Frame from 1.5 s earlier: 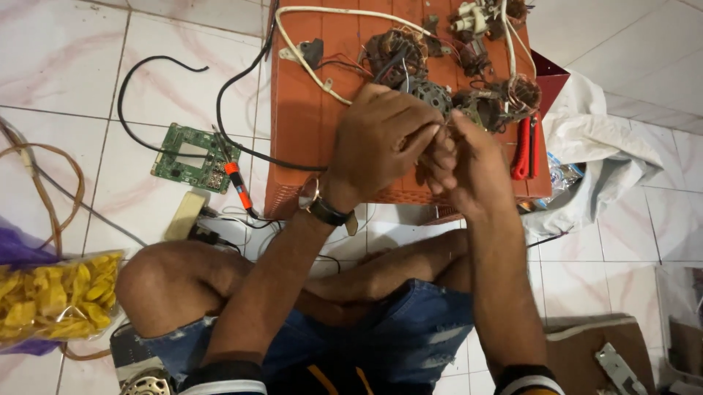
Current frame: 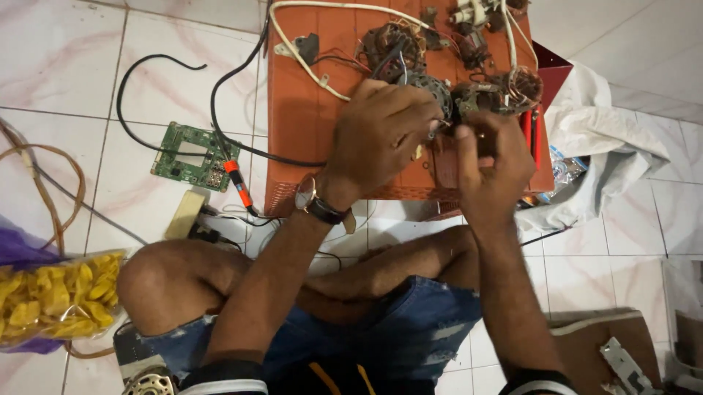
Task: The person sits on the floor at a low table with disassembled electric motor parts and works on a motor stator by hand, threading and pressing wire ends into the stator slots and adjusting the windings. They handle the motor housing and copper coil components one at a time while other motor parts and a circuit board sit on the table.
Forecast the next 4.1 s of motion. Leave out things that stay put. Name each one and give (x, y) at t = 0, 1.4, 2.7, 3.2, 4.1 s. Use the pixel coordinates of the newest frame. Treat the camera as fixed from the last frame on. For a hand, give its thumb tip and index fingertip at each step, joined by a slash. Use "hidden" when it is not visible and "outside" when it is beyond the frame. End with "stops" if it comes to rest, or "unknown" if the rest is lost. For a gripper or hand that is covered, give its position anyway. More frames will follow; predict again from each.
black-sleeved bundle of colored motor lead wires: (403, 75) (435, 66) (421, 68) (424, 68) (415, 66)
left hand: (438, 120)/(439, 108) (470, 106)/(458, 103) (441, 87)/(409, 119) (449, 111)/(445, 103) (429, 103)/(428, 109)
right hand: (460, 127)/(467, 119) (469, 109)/(449, 109) (457, 114)/(452, 113) (456, 112)/(449, 112) (449, 115)/(457, 100)

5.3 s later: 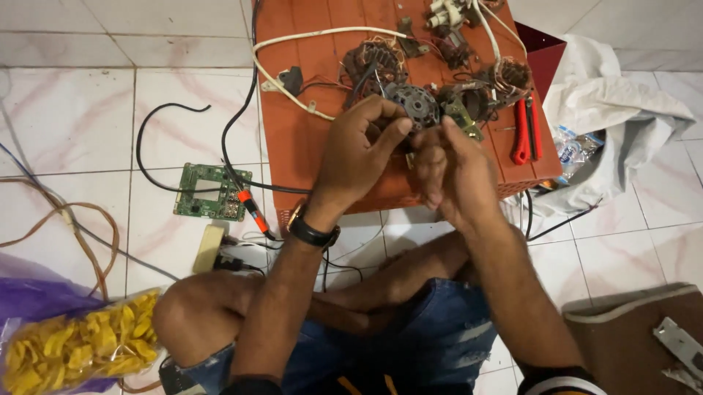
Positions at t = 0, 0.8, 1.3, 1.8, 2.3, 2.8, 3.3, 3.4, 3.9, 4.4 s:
black-sleeved bundle of colored motor lead wires: (380, 88) (377, 92) (375, 86) (375, 84) (374, 85) (370, 87) (364, 85) (365, 86) (371, 86) (365, 84)
left hand: (409, 121)/(408, 122) (409, 124)/(410, 130) (403, 120)/(404, 124) (397, 112)/(398, 122) (401, 116)/(403, 122) (400, 128)/(398, 120) (395, 122)/(394, 117) (396, 121)/(395, 117) (397, 120)/(396, 112) (390, 120)/(394, 116)
right hand: (451, 121)/(420, 141) (427, 146)/(419, 131) (421, 116)/(424, 136) (413, 125)/(422, 107) (418, 112)/(415, 121) (419, 115)/(424, 138) (410, 127)/(411, 115) (409, 124)/(406, 114) (413, 122)/(410, 125) (419, 127)/(416, 113)

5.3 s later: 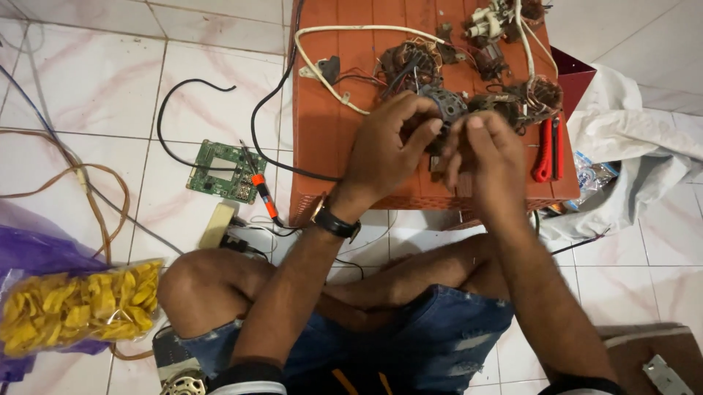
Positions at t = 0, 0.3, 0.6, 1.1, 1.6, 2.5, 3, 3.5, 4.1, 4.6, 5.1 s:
black-sleeved bundle of colored motor lead wires: (416, 83) (414, 85) (415, 87) (416, 86) (423, 84) (433, 74) (396, 73) (391, 76) (392, 78) (417, 92) (419, 97)
left hand: (439, 123)/(441, 118) (437, 122)/(439, 122) (437, 123)/(437, 123) (440, 128)/(440, 123) (430, 113)/(439, 111) (421, 86)/(423, 78) (394, 78)/(393, 81) (388, 73)/(388, 82) (390, 72)/(388, 79) (413, 93)/(409, 90) (408, 97)/(408, 94)
right hand: (480, 118)/(461, 130) (449, 123)/(451, 110) (440, 121)/(443, 111) (447, 125)/(444, 123) (477, 117)/(452, 139) (471, 163)/(453, 176) (463, 156)/(454, 147) (412, 131)/(424, 103) (431, 119)/(433, 111) (468, 102)/(444, 110) (442, 132)/(438, 134)

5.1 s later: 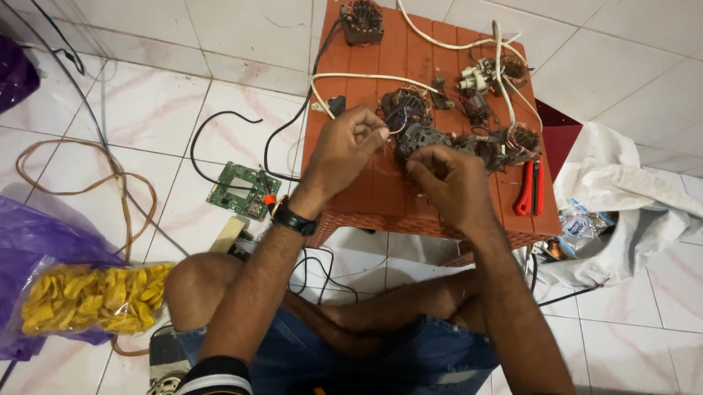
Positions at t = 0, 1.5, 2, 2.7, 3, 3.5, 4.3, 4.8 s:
black-sleeved bundle of colored motor lead wires: (394, 132) (416, 142) stops
left hand: (384, 131)/(386, 129) (416, 167)/(417, 164) (416, 169)/(421, 166) (415, 170)/(420, 171) (417, 174)/(413, 175) (418, 178)/(422, 169) (413, 173)/(418, 167) (417, 176)/(417, 174)
right hand: (413, 162)/(410, 163) (461, 167)/(449, 169) (436, 176)/(438, 168) (421, 180)/(426, 171) (428, 172)/(431, 170) (439, 174)/(439, 179) stops

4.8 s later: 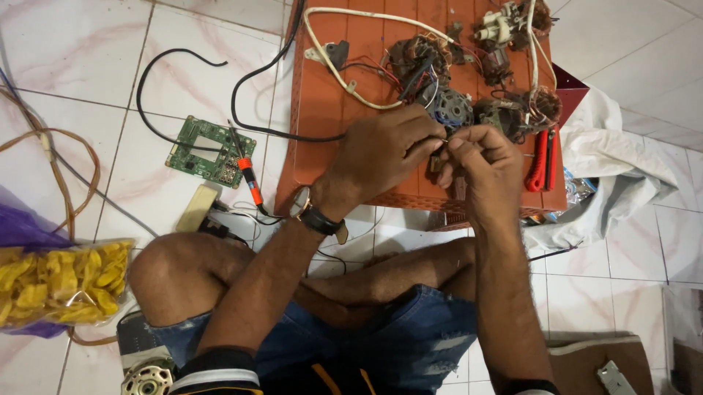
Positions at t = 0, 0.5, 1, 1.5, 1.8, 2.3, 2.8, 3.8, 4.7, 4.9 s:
right hand: (456, 142)/(457, 143) (465, 150)/(466, 148) (438, 146)/(446, 130) (454, 147)/(448, 156) (459, 140)/(464, 164) (443, 146)/(448, 133) (458, 145)/(454, 159) (458, 140)/(451, 144) (454, 130)/(451, 154) (455, 130)/(452, 159)

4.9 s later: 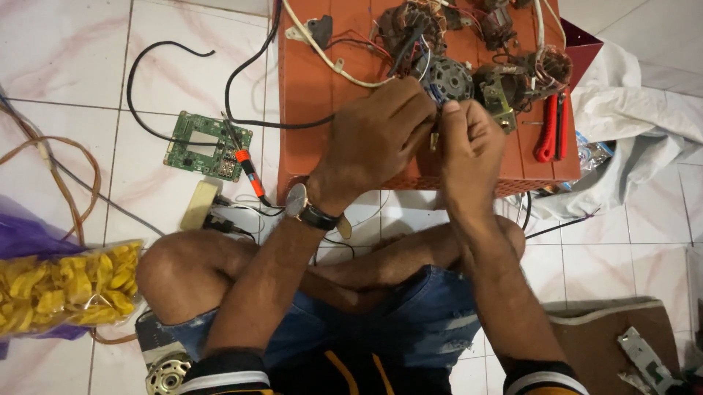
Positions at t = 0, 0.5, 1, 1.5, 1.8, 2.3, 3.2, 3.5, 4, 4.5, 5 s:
left hand: (429, 115)/(430, 111) (436, 115)/(433, 108) (437, 120)/(435, 114) (445, 128)/(432, 132) (441, 125)/(427, 136) (441, 126)/(428, 130) (432, 128)/(443, 118) (433, 132)/(442, 115) (435, 127)/(445, 117) (436, 126)/(443, 110) (434, 126)/(440, 112)
right hand: (450, 106)/(449, 138) (473, 115)/(467, 123) (449, 118)/(448, 111) (453, 125)/(445, 132) (454, 122)/(450, 138) (445, 121)/(449, 103) (452, 128)/(449, 127) (453, 129)/(448, 129) (446, 125)/(444, 145) (465, 130)/(448, 151) (444, 129)/(446, 119)

